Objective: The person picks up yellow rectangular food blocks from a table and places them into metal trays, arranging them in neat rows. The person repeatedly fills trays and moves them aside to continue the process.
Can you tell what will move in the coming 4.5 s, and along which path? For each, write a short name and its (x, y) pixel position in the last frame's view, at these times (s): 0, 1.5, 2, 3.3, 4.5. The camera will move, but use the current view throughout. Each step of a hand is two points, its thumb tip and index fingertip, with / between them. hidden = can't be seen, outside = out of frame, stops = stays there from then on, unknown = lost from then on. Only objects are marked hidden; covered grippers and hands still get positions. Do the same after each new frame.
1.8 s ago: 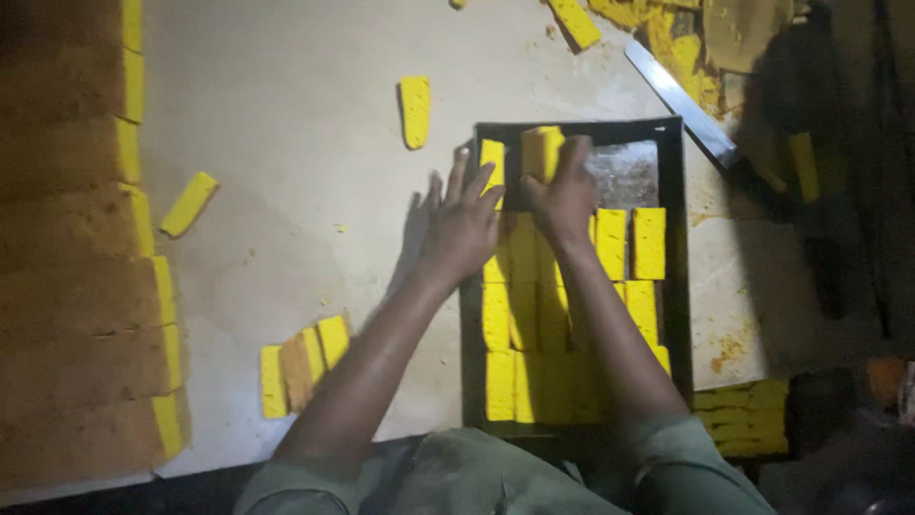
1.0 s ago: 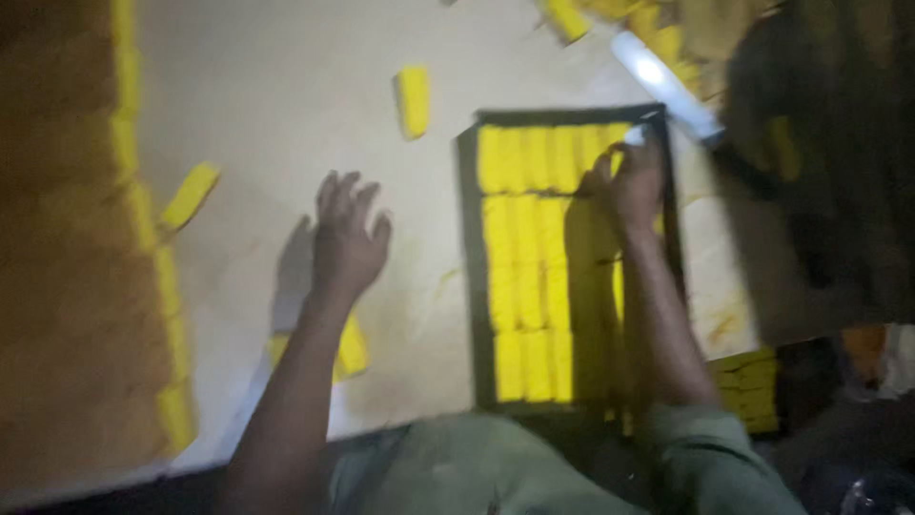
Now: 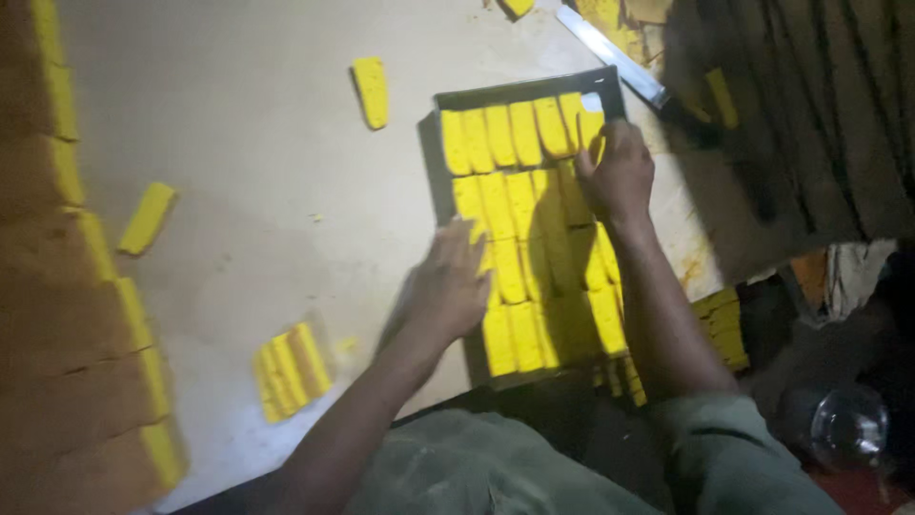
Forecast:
black metal tray: (540, 229) (499, 242) (655, 139) (654, 399) (654, 399)
dark metal tray: hidden (856, 217) hidden (557, 236) (673, 420)
stack of worn metal trays: hidden hidden hidden (593, 165) (795, 372)
left hand: (487, 274)/(480, 234) (439, 323)/(404, 303) (497, 336)/(446, 317) (475, 272)/(444, 233) (529, 419)/(553, 344)
right hand: (577, 152)/(596, 135) (605, 234)/(611, 215) (654, 205)/(654, 194) (595, 289)/(625, 263) (685, 504)/(673, 478)

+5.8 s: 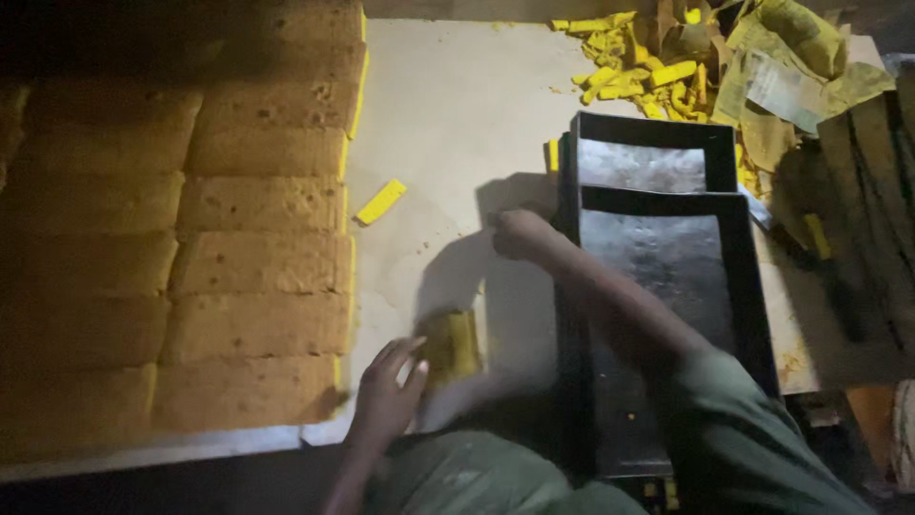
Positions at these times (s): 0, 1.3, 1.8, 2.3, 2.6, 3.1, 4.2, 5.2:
dark metal tray: (665, 332) (661, 322) (632, 314) stops
small bunch of yellow cake slices: (448, 346) (630, 383) (615, 411) (598, 409) (635, 420) stops
sliced brown-topped cake loaf: (246, 392) (246, 392) (246, 392) (246, 392) (241, 392) (252, 385) (334, 391) (393, 387)
sliced brown-topped cake loaf: (257, 326) (257, 326) (257, 326) (257, 326) (257, 326) (260, 319) (342, 323) (407, 309)
left hand: (421, 368)/(420, 341) (594, 392)/(609, 360) (608, 400)/(620, 365) (554, 402)/(558, 354) (311, 368)/(285, 333) (232, 332)/(181, 319) (287, 330)/(275, 313) (494, 369)/(498, 338)
right hand: (501, 219)/(507, 210) (617, 401)/(654, 379) (653, 426)/(670, 410) (632, 416)/(643, 391) (442, 408)/(447, 367) (314, 396)/(331, 315) (392, 390)/(400, 307) (625, 398)/(679, 366)

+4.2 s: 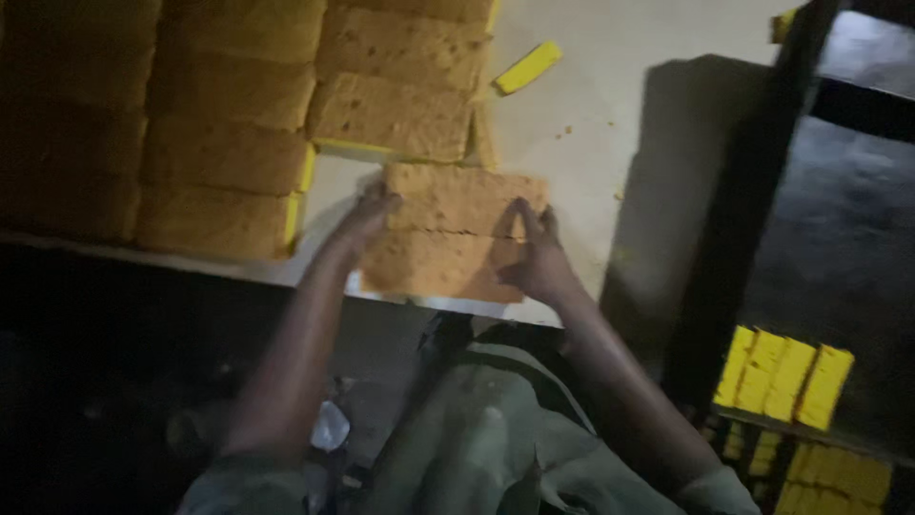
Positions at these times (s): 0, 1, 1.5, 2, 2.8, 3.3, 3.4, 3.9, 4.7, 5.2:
sliced brown-topped cake loaf: (440, 266) (507, 276) (495, 267) (495, 267) (495, 267) (503, 267) (523, 270) (573, 278) (573, 278) (531, 270)
sliced brown-topped cake loaf: (460, 200) (529, 200) (529, 200) (529, 200) (529, 200) (537, 203) (538, 201) (531, 203) stops
handful of yellow cake slices: hidden (812, 324) outside (831, 266) (831, 301) (831, 301) (831, 301) hidden hidden hidden
handful of yellow cake slices: hidden hidden hidden hidden hidden (618, 194) (667, 201) outside outside (798, 210)
left hand: (406, 197)/(392, 177) (629, 282)/(645, 250) (844, 392)/(881, 345) (774, 285)/(786, 237) (648, 239)/(670, 200) (476, 201)/(468, 168) (507, 200)/(507, 170) (877, 300)/(901, 249) (906, 297)/outside (545, 241)/(546, 224)
right hand: (502, 278)/(527, 195) (772, 347)/(861, 329) (890, 397)/outside (791, 285)/(843, 258) (702, 252)/(715, 240) (607, 213)/(651, 193) (653, 226)/(704, 210) outside outside (812, 218)/(850, 203)

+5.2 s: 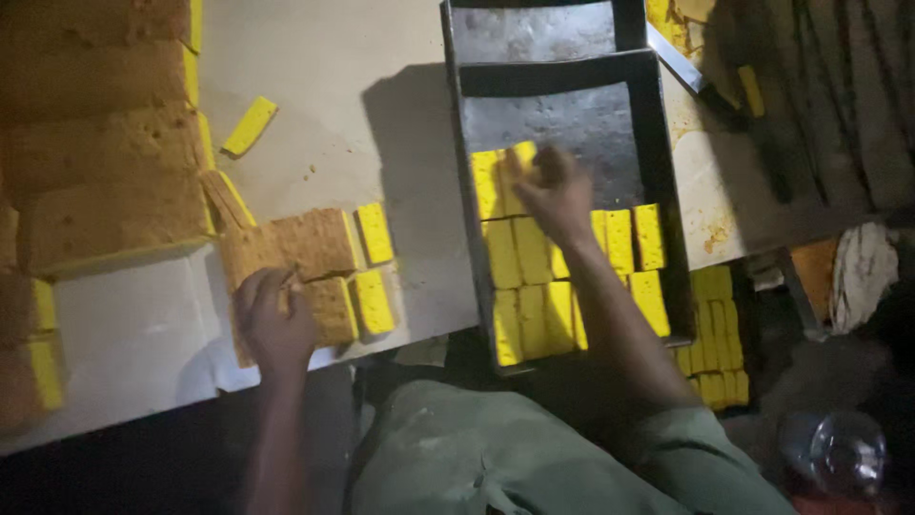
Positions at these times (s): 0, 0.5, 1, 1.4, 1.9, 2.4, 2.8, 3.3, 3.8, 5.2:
handful of yellow cake slices: (512, 177) (530, 176) (530, 176) (530, 176) hidden hidden hidden hidden hidden hidden
handful of yellow cake slices: hidden hidden hidden (401, 274) (605, 157) (642, 154) (603, 98) (534, 106) (534, 106) hidden
left hand: (296, 287)/(289, 271) (198, 322)/(190, 296) (248, 335)/(246, 308) (233, 296)/(236, 279) (528, 173)/(532, 133) (564, 209)/(539, 166) (512, 130)/(513, 94) (519, 166)/(512, 133) (502, 143)/(503, 116) (521, 69)/(538, 52)
right hand: (522, 180)/(541, 159) (493, 214)/(494, 215) (348, 300)/(376, 282) (401, 298)/(441, 253) (599, 170)/(637, 143) (628, 165)/(640, 153) (587, 122)/(601, 98) (574, 130)/(581, 109) (584, 142)/(600, 114) (635, 15)/outside

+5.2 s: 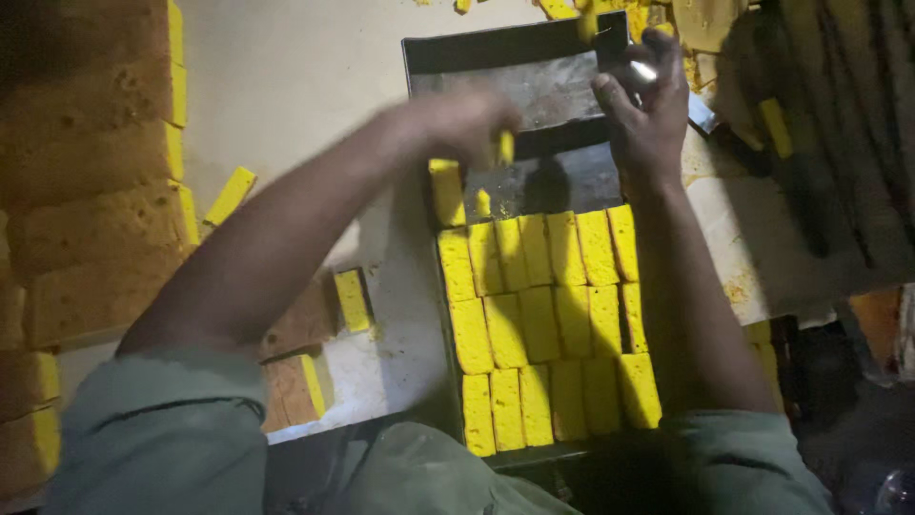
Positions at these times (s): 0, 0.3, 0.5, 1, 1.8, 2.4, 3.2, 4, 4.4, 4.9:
dark metal tray: (550, 286) (550, 286) (550, 286) (550, 286) (550, 286) (550, 286) (550, 286) (550, 286) (550, 286) (536, 334)
broken yellow cake slice: (505, 146) (493, 67) (493, 67) (493, 67) hidden hidden hidden hidden hidden hidden
handful of yellow cake slices: hidden hidden hidden hidden hidden (493, 250) (568, 159) (541, 182) stops
single yellow cake slice: hidden hidden hidden hidden hidden hidden hidden (504, 221) (377, 209) (347, 230)
left hand: (487, 140)/(507, 120) (355, 124)/(337, 79) (260, 257)/(252, 233) (152, 428)/(150, 406) (233, 403)/(232, 378) (296, 331)/(299, 311) (509, 236)/(510, 203) (510, 215)/(508, 188) (392, 220)/(374, 183) (454, 310)/(434, 255)
right hand: (600, 90)/(627, 48) (504, 193)/(511, 174) (485, 178)/(497, 149) (453, 141)/(470, 129) (321, 356)/(339, 317) (447, 274)/(496, 232) (558, 187)/(582, 160) (546, 193)/(577, 160) (549, 232)/(547, 205) (667, 330)/(666, 332)

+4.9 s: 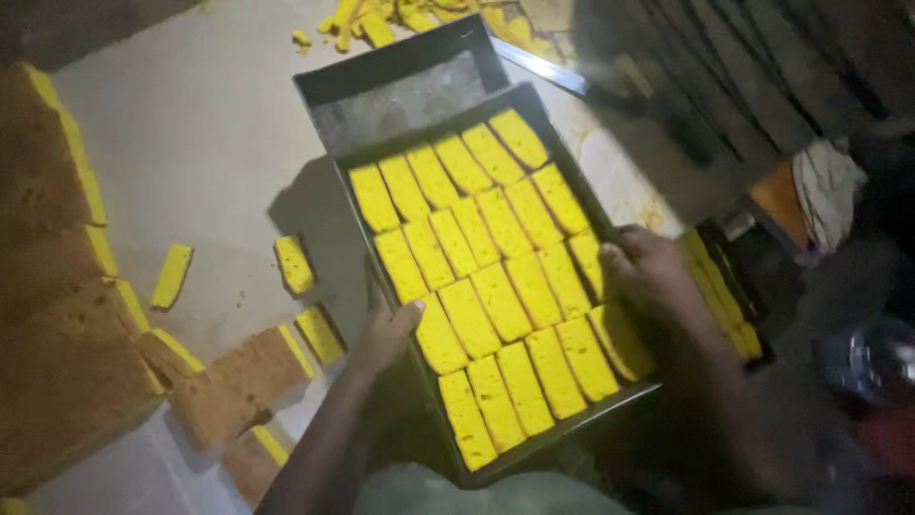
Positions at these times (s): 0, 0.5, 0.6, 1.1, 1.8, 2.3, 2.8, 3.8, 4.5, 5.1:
dark metal tray: (493, 286) (474, 315) (495, 328) (706, 394) (692, 293) (700, 293) stops
stack of worn metal trays: (407, 107) (407, 107) (407, 107) (452, 196) (484, 224) (471, 212) (461, 199) stops
sliced brown-topped cake loaf: (240, 386) (240, 386) (240, 386) (240, 386) (240, 386) (240, 386) (240, 386) (240, 386) (240, 386) (239, 367)
small bunch of brown-topped cake slices: (254, 461) (254, 461) (254, 461) (254, 461) (254, 461) (254, 461) (263, 447) (489, 285) (518, 280) (494, 286)
left hand: (415, 292)/(381, 248) (402, 329)/(407, 259) (423, 334)/(428, 259) (591, 334)/(600, 278) (557, 373)/(558, 315) (577, 355)/(561, 320) (255, 449)/(248, 438) (453, 310)/(452, 258) (493, 299)/(484, 254) (308, 383)/(307, 367)
right hand: (601, 244)/(603, 249) (573, 298)/(600, 279) (599, 321)/(615, 308) (787, 448)/(772, 468) (705, 336)/(716, 340) (599, 328)/(597, 313) (284, 426)/(292, 412) (508, 294)/(518, 257) (536, 274)/(547, 251) (333, 325)/(333, 276)

